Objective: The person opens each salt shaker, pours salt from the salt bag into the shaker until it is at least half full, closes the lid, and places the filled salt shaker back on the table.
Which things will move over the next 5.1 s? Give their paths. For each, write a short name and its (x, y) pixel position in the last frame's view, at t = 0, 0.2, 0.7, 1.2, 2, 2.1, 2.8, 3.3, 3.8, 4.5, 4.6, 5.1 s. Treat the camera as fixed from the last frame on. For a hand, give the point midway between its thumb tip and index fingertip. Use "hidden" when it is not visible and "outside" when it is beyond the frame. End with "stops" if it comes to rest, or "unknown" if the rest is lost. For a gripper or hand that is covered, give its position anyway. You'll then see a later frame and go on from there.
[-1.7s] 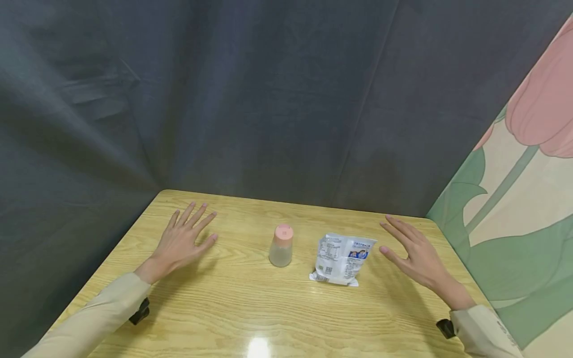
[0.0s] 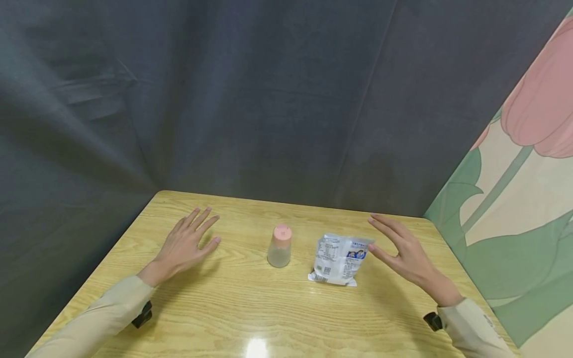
right hand: (375, 235) (372, 235) (369, 235) (363, 234) (354, 235) (353, 235) (342, 235) (332, 240) (324, 241) (311, 245) (310, 245) (304, 241)

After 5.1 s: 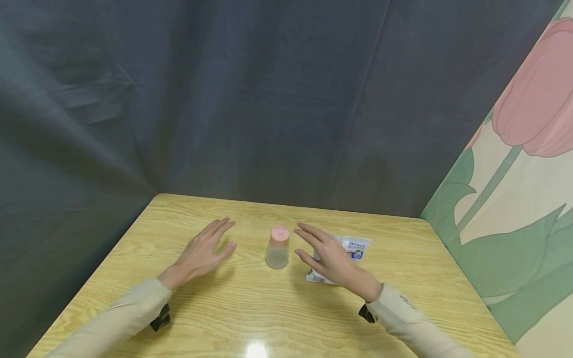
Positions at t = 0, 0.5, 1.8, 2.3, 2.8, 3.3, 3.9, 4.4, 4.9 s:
left hand: (241, 233) (249, 234) (265, 243) (273, 248) (282, 251) (288, 254) stops
right hand: (301, 241) (296, 238) (285, 235) (284, 236) (281, 246) stops

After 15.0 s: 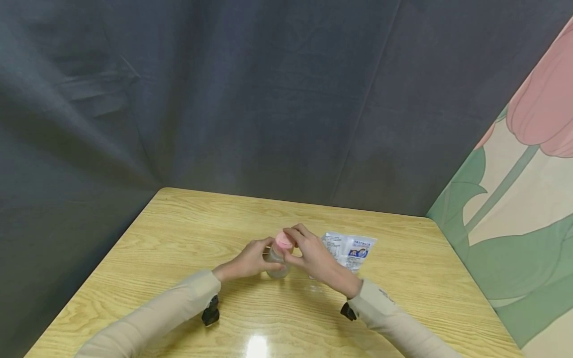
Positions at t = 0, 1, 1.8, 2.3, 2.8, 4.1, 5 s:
pink shaker lid: (284, 242) (292, 248) (296, 261) (296, 270) (299, 280) (296, 295) (298, 296)
right hand: (288, 241) (296, 249) (301, 262) (302, 271) (305, 281) (302, 296) (301, 281)

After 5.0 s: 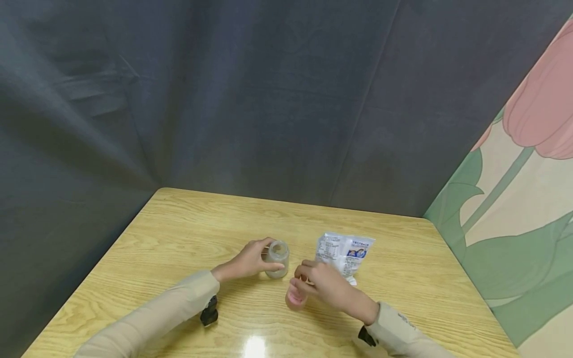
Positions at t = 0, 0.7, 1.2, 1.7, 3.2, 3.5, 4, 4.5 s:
right hand: (300, 281) (300, 276) (300, 274) (306, 270) (313, 245) (318, 237) (332, 227) (348, 225)

